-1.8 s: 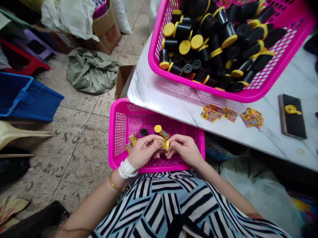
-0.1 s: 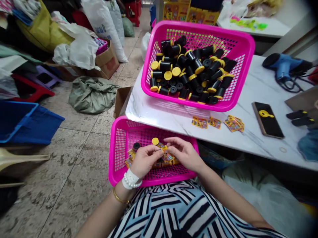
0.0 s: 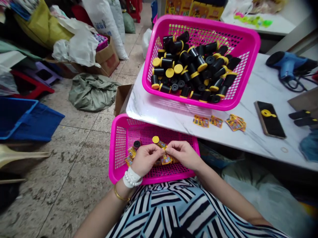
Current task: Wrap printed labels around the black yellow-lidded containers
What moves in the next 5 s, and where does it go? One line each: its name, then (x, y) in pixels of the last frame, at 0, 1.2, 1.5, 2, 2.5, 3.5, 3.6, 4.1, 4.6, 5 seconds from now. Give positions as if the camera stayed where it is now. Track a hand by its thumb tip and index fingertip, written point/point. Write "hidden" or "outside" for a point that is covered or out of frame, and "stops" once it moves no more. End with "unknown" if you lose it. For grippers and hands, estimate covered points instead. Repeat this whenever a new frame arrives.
yellow printed label sleeve: (166, 157) (164, 147) (162, 148) (156, 146) (156, 144) (156, 140) (157, 143) (157, 145) (156, 142) (157, 146)
black container with yellow lid: hidden hidden hidden hidden (200, 57) (177, 136) (171, 141) (166, 143) (165, 141) (165, 148)
left hand: (166, 150)/(163, 156) (157, 147)/(159, 151) (156, 148)/(160, 150) (157, 146)/(157, 150) unknown
right hand: (165, 149)/(165, 153) (170, 142)/(169, 149) (168, 143)/(168, 150) (163, 138)/(164, 144) (196, 62)/(203, 60) (183, 137)/(180, 130) (175, 143)/(172, 135) (171, 147)/(167, 139) (168, 144)/(168, 137) (168, 154)/(166, 146)

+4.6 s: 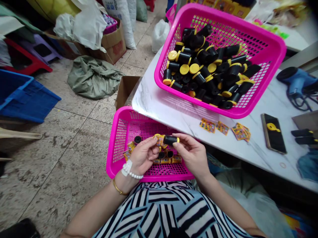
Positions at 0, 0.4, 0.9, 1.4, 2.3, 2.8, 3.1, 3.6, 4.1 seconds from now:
yellow printed label sleeve: (160, 140) (161, 144) (163, 150) (164, 153) (161, 154) stops
black container with yellow lid: (171, 140) (169, 148) (168, 152) (167, 153) (162, 154) (162, 154) (162, 153) (162, 156) (162, 156)
left hand: (159, 140)/(159, 141) (159, 139)/(159, 144) (160, 146)/(161, 141) (165, 152)/(167, 149) (164, 157)/(168, 149) (161, 145)/(159, 154) (164, 156)/(162, 156) (164, 151)/(164, 159) (164, 147)/(162, 159)
right hand: (174, 144)/(174, 136) (172, 154)/(171, 146) (170, 162)/(173, 152) (171, 158)/(170, 148) (165, 158)/(166, 152) (164, 162)/(163, 151) (166, 160)/(165, 151) (167, 158)/(165, 153) (166, 160)/(164, 154)

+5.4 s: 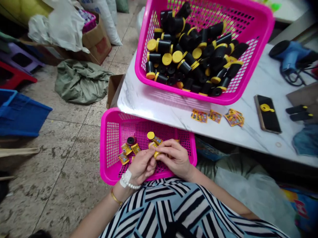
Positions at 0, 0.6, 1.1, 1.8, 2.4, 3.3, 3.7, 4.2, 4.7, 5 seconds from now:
yellow printed label sleeve: hidden (197, 115) (160, 142) (158, 147) (157, 144) (152, 141) (148, 142) (139, 147) (135, 121) (128, 105)
black container with yellow lid: hidden hidden hidden hidden hidden hidden hidden hidden (177, 60) (145, 82)
left hand: (155, 147)/(154, 159) (146, 146)/(149, 143) (160, 143)/(159, 146) (157, 144)/(153, 150) (148, 147)/(155, 148) (151, 146)/(152, 147) (147, 143)/(146, 143) (136, 145)/(141, 147) (128, 122)/(129, 123) (122, 107)/(119, 109)
right hand: (158, 156)/(154, 152) (199, 117)/(199, 121) (163, 149)/(162, 142) (157, 143)/(160, 148) (161, 137)/(164, 147) (156, 144)/(156, 146) (154, 141)/(156, 148) (149, 134)/(154, 136) (171, 64)/(172, 57) (150, 84)/(148, 72)

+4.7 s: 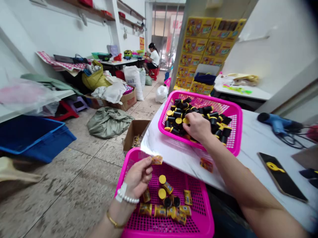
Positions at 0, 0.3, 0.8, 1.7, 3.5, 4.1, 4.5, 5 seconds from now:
yellow printed label sleeve: (157, 160) (154, 146) (158, 146) (157, 148) (158, 149) (161, 154) (162, 157) (165, 161)
black container with yellow lid: (188, 122) (169, 134) (166, 141) (165, 146) (160, 150) (162, 154) (164, 157) (166, 161)
left hand: (153, 160)/(152, 161) (149, 147)/(147, 148) (154, 146)/(154, 146) (155, 146)/(154, 148) (160, 150)/(158, 147) unknown
right hand: (184, 123)/(185, 120) (173, 136)/(171, 129) (169, 143)/(167, 138) (166, 149)/(167, 144) (163, 153)/(160, 146) (186, 149)/(184, 149) (268, 158)/(269, 156) (280, 158)/(282, 153)

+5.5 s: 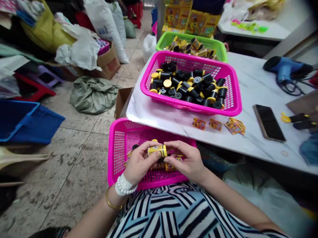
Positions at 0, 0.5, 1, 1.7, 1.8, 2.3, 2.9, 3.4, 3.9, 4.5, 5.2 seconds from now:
yellow printed label sleeve: (156, 151) (157, 154) (155, 158) (155, 159) (153, 153) (158, 154) (156, 155) (155, 157) (154, 155) (153, 156) (156, 161)
black container with yellow lid: (158, 151) (158, 154) (157, 159) (156, 160) (155, 153) (158, 154) (157, 155) (156, 156) (155, 155) (155, 156) (157, 161)
left hand: (162, 152)/(161, 146) (158, 158)/(157, 144) (156, 150)/(158, 155) (158, 156)/(157, 159) (156, 153)/(155, 156) (162, 160)/(162, 150) (159, 158)/(160, 151) (155, 155)/(157, 153) (156, 153)/(157, 153) (159, 157)/(159, 153) (156, 156)/(156, 162)
right hand: (166, 158)/(163, 144) (161, 162)/(163, 153) (161, 164)/(159, 156) (161, 164)/(159, 156) (160, 163)/(159, 151) (163, 157)/(162, 152) (161, 159)/(162, 152) (160, 160)/(157, 153) (159, 158)/(158, 149) (159, 159)/(159, 155) (161, 164)/(160, 161)

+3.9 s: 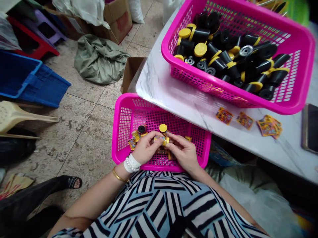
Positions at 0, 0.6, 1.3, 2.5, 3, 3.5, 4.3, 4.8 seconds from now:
yellow printed label sleeve: (161, 141) (161, 141) (164, 148) hidden hidden hidden hidden hidden
black container with yellow lid: (163, 141) (162, 141) (165, 149) hidden hidden hidden hidden hidden
yellow printed label sleeve: (224, 116) (224, 116) (224, 116) (224, 111) (233, 115) (225, 113) (174, 142) (172, 139)
left hand: (165, 139)/(165, 138) (167, 144)/(168, 140) (165, 143)/(162, 148) (169, 138)/(167, 133) (180, 136)/(176, 133) (175, 136)/(173, 136) (174, 142)/(171, 143) (175, 142)/(172, 140)
right hand: (167, 145)/(167, 134) (166, 146)/(167, 141) (169, 152)/(168, 149) (219, 113)/(222, 115) (180, 141)/(178, 142) (218, 114)/(222, 112) (174, 146)/(174, 137) (170, 146)/(178, 146)

